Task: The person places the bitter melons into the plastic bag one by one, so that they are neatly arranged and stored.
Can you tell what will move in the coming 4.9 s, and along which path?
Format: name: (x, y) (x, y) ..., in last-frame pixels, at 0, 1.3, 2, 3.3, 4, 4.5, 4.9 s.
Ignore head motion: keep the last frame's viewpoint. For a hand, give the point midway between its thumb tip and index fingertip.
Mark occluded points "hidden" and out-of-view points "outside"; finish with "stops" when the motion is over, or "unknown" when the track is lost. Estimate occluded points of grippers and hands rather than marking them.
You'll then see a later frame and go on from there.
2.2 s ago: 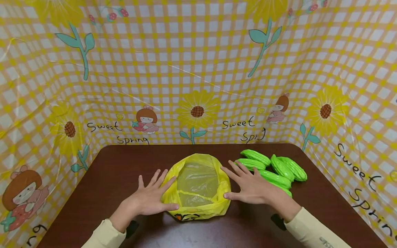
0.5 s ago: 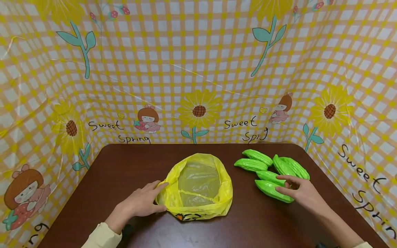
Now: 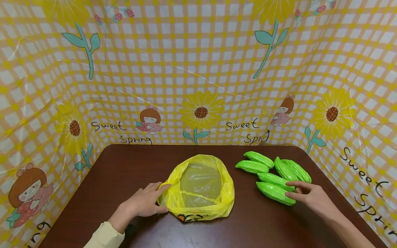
green bitter melon: (275, 193) (274, 193) (269, 192) (245, 175) (226, 165) (217, 161) (208, 161)
right hand: (293, 187) (293, 193) (289, 193) (263, 174) (244, 164) (234, 160) (227, 160)

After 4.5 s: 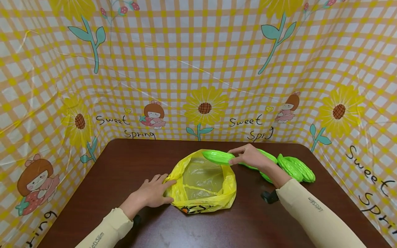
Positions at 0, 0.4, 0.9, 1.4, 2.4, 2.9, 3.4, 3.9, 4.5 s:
green bitter melon: (220, 157) (211, 157) (207, 160) stops
right hand: (237, 156) (230, 157) (225, 158) (221, 158) (221, 157) (225, 157) (239, 160) (256, 164) (275, 167)

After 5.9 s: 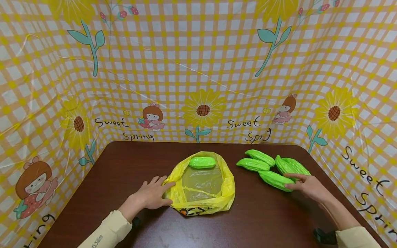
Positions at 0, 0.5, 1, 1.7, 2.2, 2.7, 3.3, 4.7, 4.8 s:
green bitter melon: (276, 180) (277, 181) (275, 183) (264, 174) (253, 169) (243, 164) (228, 162) (203, 168) (202, 170)
right hand: (291, 178) (292, 180) (291, 180) (279, 173) (269, 167) (258, 161) (244, 159) (218, 164) (218, 166)

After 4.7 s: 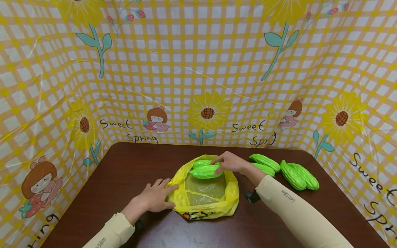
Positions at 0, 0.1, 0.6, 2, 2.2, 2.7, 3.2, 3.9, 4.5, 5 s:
right hand: (222, 168) (222, 169) (221, 172) (221, 170) (224, 167) (237, 164) (252, 162) (268, 162) (275, 165) (276, 167)

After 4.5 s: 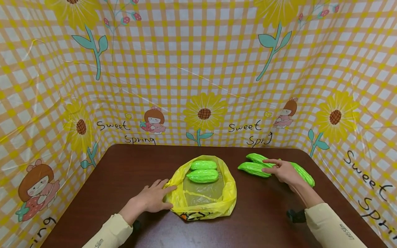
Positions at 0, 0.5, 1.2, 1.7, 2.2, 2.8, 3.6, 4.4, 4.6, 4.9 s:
green bitter melon: (254, 169) (254, 169) (253, 168) (253, 167) (251, 167) (248, 164) (236, 164) (219, 170) (215, 173) (210, 176)
right hand: (271, 164) (273, 166) (272, 169) (277, 169) (276, 168) (268, 164) (255, 164) (239, 168) (235, 170) (230, 173)

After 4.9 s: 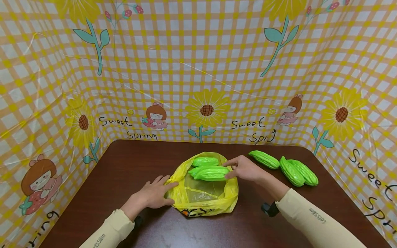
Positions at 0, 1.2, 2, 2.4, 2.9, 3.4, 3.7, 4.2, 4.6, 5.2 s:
green bitter melon: (212, 174) (206, 184) stops
right hand: (232, 171) (226, 181) (227, 182) (229, 178) (242, 168) (253, 160) (259, 157) (268, 155) (274, 154) (278, 156)

